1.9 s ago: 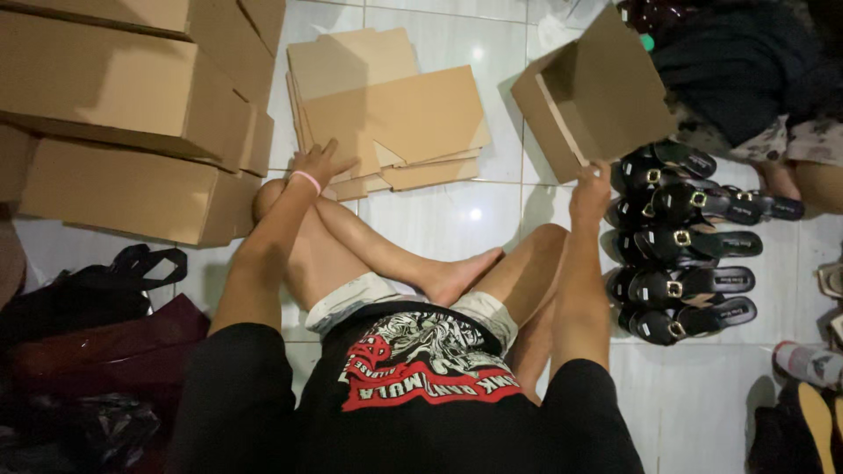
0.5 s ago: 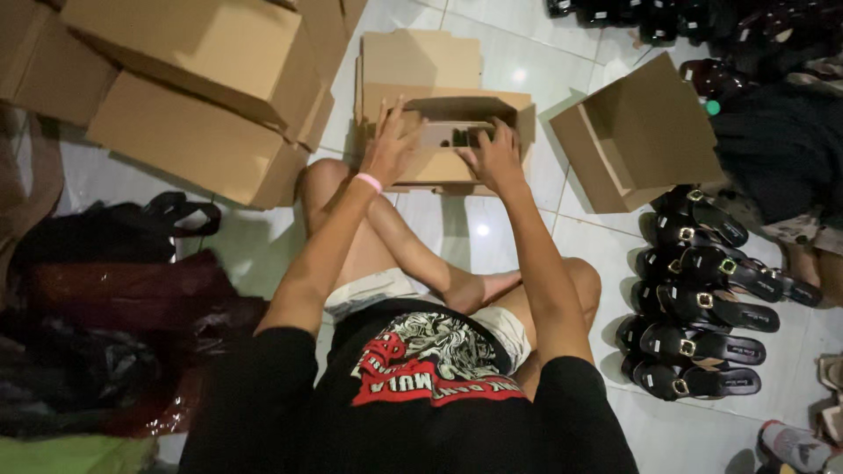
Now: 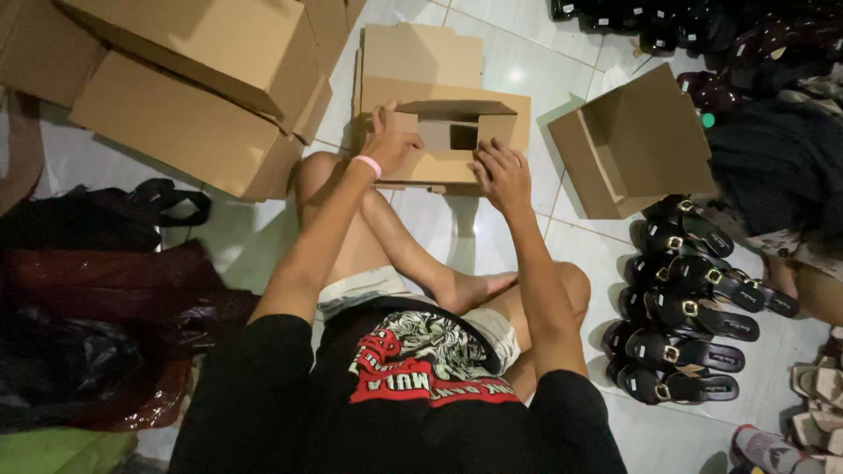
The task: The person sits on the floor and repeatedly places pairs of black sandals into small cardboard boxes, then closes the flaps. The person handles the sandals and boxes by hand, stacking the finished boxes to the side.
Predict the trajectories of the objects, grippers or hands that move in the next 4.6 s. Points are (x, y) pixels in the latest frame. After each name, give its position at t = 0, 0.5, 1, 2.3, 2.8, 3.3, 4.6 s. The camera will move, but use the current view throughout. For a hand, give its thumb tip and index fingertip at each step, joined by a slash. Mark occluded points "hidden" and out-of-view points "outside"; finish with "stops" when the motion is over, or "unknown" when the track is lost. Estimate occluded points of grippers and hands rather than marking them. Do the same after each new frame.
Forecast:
brown cardboard shoe box: (445, 142) (457, 149) (448, 149) (682, 150) stops
brown cardboard shoe box: (435, 76) (435, 76) (435, 76) (443, 128) (469, 126) (443, 151) (456, 164)
left hand: (415, 149)/(426, 146) (419, 154)/(412, 122) (427, 147)/(414, 111) (405, 160)/(425, 163) (403, 177)/(400, 135) (400, 141)/(412, 105) (425, 152)/(422, 135)
right hand: (471, 158)/(478, 143) (524, 126)/(511, 119) (474, 144)/(503, 111) (608, 205)/(629, 197) (496, 189)/(492, 166) (448, 159)/(475, 136) (518, 145)/(528, 129)

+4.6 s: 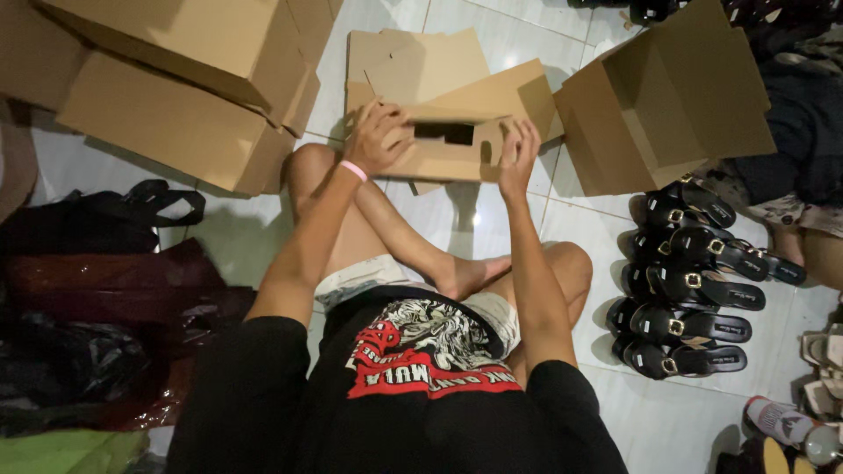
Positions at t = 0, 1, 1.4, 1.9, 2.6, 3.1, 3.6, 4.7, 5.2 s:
brown cardboard shoe box: (448, 147) (545, 96) (742, 92) (745, 94) (712, 91) stops
brown cardboard shoe box: (487, 95) (474, 114) (470, 119) (471, 116) (440, 133) (445, 139) (445, 141) (446, 159) (522, 137)
left hand: (417, 138)/(412, 120) (420, 109)/(419, 91) (427, 179)/(453, 159) (452, 173)/(475, 169) (396, 176)/(359, 96) (413, 152)/(425, 127) (414, 143)/(423, 143) (353, 105)/(370, 100) (396, 79)/(431, 64)
right hand: (509, 124)/(519, 107) (573, 170)/(612, 155) (689, 157)/(707, 163) (671, 161)/(703, 158) (477, 190)/(493, 171) (468, 144)/(484, 126) (476, 159)/(477, 143) (488, 142)/(533, 120) (550, 201)/(584, 178)

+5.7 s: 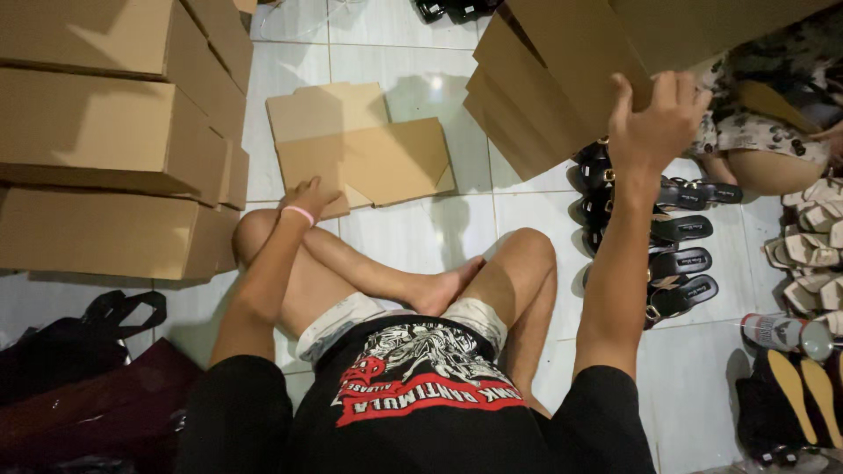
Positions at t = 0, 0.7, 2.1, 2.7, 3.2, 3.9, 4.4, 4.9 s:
brown cardboard shoe box: (632, 33) (598, 69) stops
brown cardboard shoe box: (366, 165) (385, 135) (414, 185) (418, 183) (412, 193) (420, 201) (438, 205) (439, 205)
left hand: (323, 201)/(347, 185) (358, 208)/(360, 186) (395, 195)/(404, 170) (392, 191)/(404, 189) (397, 197)/(390, 164) (381, 179)/(359, 162) (382, 145)/(371, 172) (307, 212)/(307, 207)
right hand: (621, 91)/(647, 93) (511, 180)/(527, 168) (441, 181)/(455, 168) (454, 200)/(452, 186) (467, 179)/(457, 182) (460, 188)/(481, 166) (476, 242)/(461, 219) (606, 288)/(642, 285)

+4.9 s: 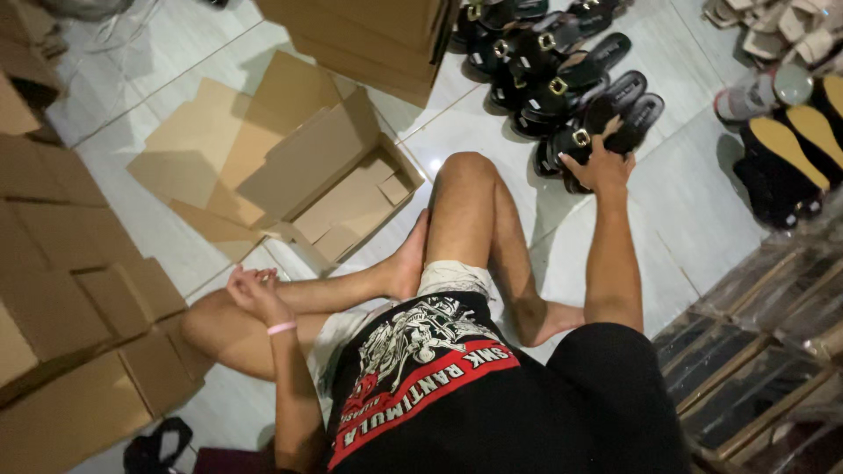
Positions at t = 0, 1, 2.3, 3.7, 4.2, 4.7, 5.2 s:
pair of black buckled sandals: (609, 138) (369, 280) (369, 279) (356, 208) (353, 194) (382, 207) (379, 204)
left hand: (239, 270)/(239, 264) (337, 277)/(335, 238) (369, 346)/(321, 274) (370, 262)/(322, 207) (362, 241)/(318, 177) (383, 244)/(335, 194) (361, 241)/(346, 207)
right hand: (558, 157)/(592, 132) (427, 312)/(378, 286) (414, 301)/(378, 272) (422, 212)/(363, 164) (416, 193)/(356, 149) (431, 224)/(378, 171) (418, 210)/(391, 171)

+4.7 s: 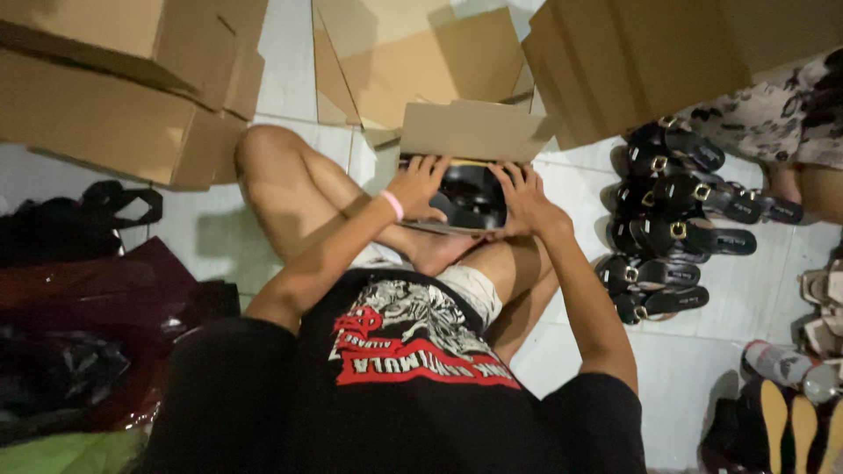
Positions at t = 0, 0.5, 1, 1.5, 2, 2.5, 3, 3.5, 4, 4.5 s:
brown cardboard shoe box: (468, 182) (468, 182) (461, 183) (428, 147) (425, 146) (418, 141) (412, 149) (409, 159) (418, 158) (428, 153)
pair of black buckled sandals: (470, 195) (464, 189) (457, 184) (431, 159) (431, 159) (431, 153) (433, 153) hidden hidden hidden
left hand: (441, 221)/(447, 151) (421, 202)/(438, 167) (400, 189)/(393, 155) (375, 170)/(381, 119) (390, 177)/(377, 121) (393, 180)/(376, 122) (394, 175)/(376, 117) (387, 176)/(349, 119) (400, 184)/(406, 176) (386, 176)/(403, 170)
right hand: (489, 241)/(493, 167) (488, 221)/(496, 175) (509, 186)/(526, 160) (471, 199)/(487, 143) (463, 180)/(491, 146) (444, 182)/(454, 160) (426, 91)/(449, 24) (431, 199)/(416, 169) (442, 208)/(426, 178) (442, 213)/(430, 181)

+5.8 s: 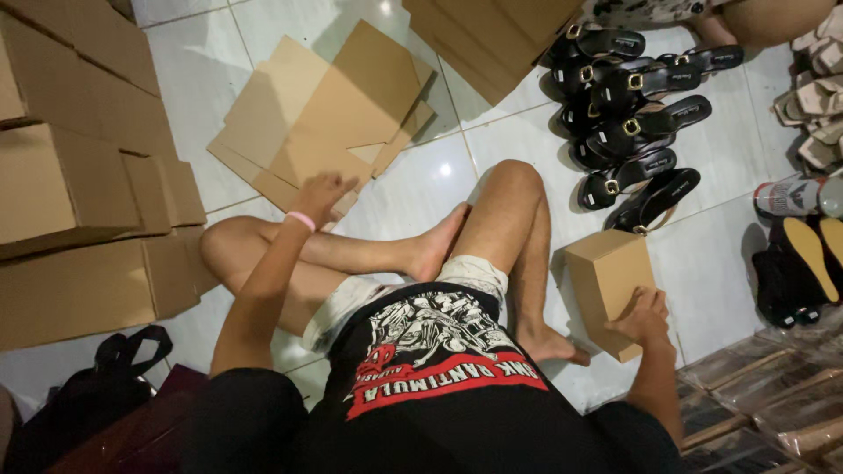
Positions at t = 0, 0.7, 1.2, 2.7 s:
brown cardboard shoe box: (610, 290) (613, 317) (629, 308) (629, 308)
brown cardboard shoe box: (349, 116) (348, 124) (386, 133) (381, 171)
left hand: (339, 217)/(358, 180) (338, 211)/(371, 168) (378, 269)/(377, 201) (349, 176)/(356, 171)
right hand: (601, 325)/(638, 284) (597, 309)/(618, 283) (423, 191)/(409, 191) (413, 176)/(406, 156)

